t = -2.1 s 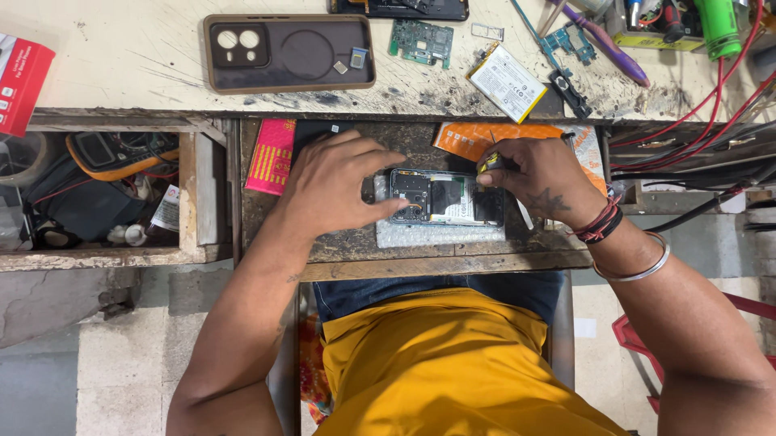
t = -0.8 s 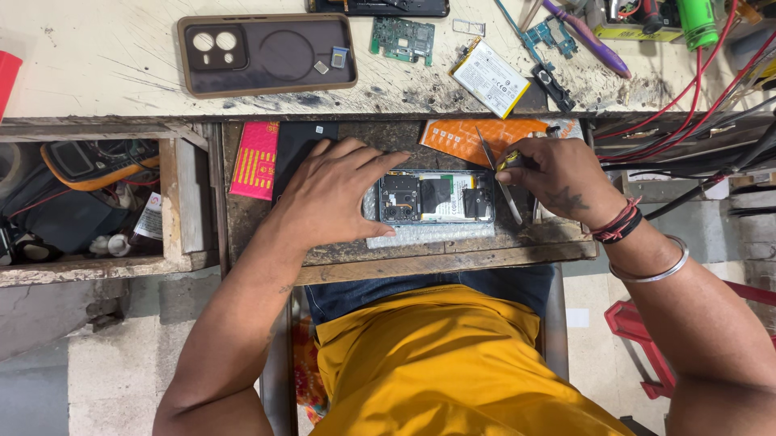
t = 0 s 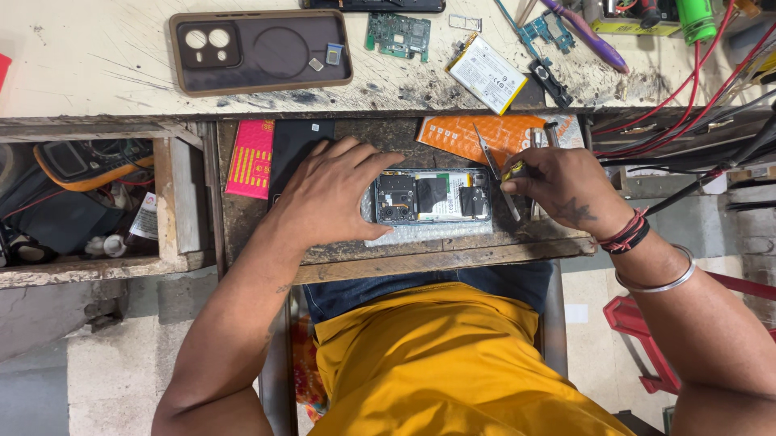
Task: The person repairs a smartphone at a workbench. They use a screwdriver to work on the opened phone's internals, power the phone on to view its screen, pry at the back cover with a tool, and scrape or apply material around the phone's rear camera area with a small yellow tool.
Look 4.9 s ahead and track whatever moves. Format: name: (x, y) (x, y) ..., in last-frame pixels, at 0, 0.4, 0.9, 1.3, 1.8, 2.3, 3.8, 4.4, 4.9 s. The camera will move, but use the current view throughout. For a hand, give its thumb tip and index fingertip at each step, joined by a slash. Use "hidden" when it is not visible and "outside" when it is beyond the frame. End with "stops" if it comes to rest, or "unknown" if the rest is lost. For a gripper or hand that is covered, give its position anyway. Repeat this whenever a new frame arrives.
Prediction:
small yellow glue tube: (514, 171) (514, 180) (516, 199) (514, 210) (504, 213) (491, 213) (440, 209) (422, 209) (408, 207)
left hand: (381, 237)/(396, 155) (381, 238)/(394, 154) (381, 237)/(395, 155) (380, 238)/(394, 155) (381, 242)/(396, 151) (375, 244)/(398, 149) (378, 239)/(400, 140) stops
right hand: (505, 190)/(523, 174) (507, 201)/(513, 181) (510, 218)/(511, 197) (508, 230)/(507, 210) (498, 232)/(498, 213) (484, 233)/(485, 213) (433, 233)/(432, 212) (415, 234)/(414, 212) (404, 233)/(401, 210)

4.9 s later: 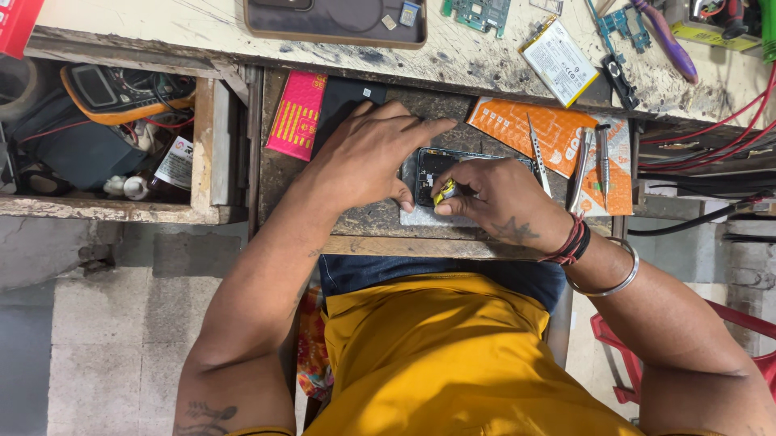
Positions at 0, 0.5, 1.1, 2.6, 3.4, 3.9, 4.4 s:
small yellow glue tube: (445, 190) (445, 182) (447, 164) (510, 176) (613, 46) outside outside
left hand: (406, 210)/(450, 118) (407, 212)/(451, 117) (409, 213)/(452, 117) (441, 195)/(453, 153) (439, 140)/(428, 139) (437, 140)/(425, 135) (511, 302)/(525, 227)
right hand: (437, 216)/(437, 192) (436, 207)/(438, 181) (435, 188)/(441, 166) (502, 190)/(499, 167) (593, 64)/(617, 38) (593, 7)/outside (577, 244)/(576, 158)

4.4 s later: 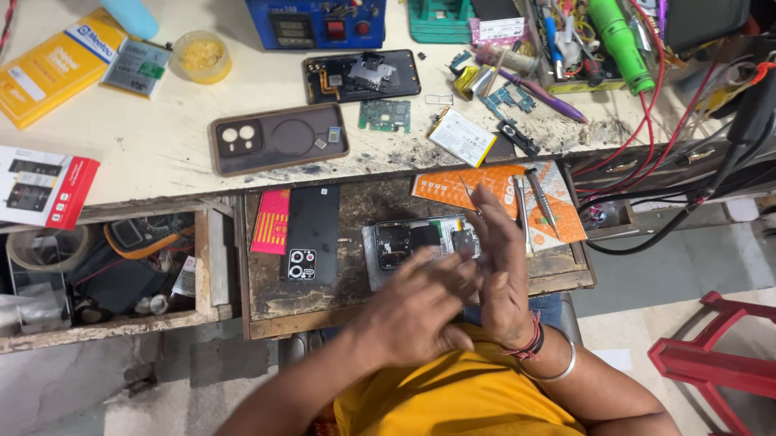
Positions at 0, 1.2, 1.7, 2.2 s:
left hand: (474, 343)/(478, 271) (484, 365)/(512, 297) (491, 361)/(521, 306) (493, 369)/(525, 293)
right hand: (499, 278)/(488, 206) (477, 357)/(471, 301) (498, 399)/(477, 316) (514, 317)/(521, 264)

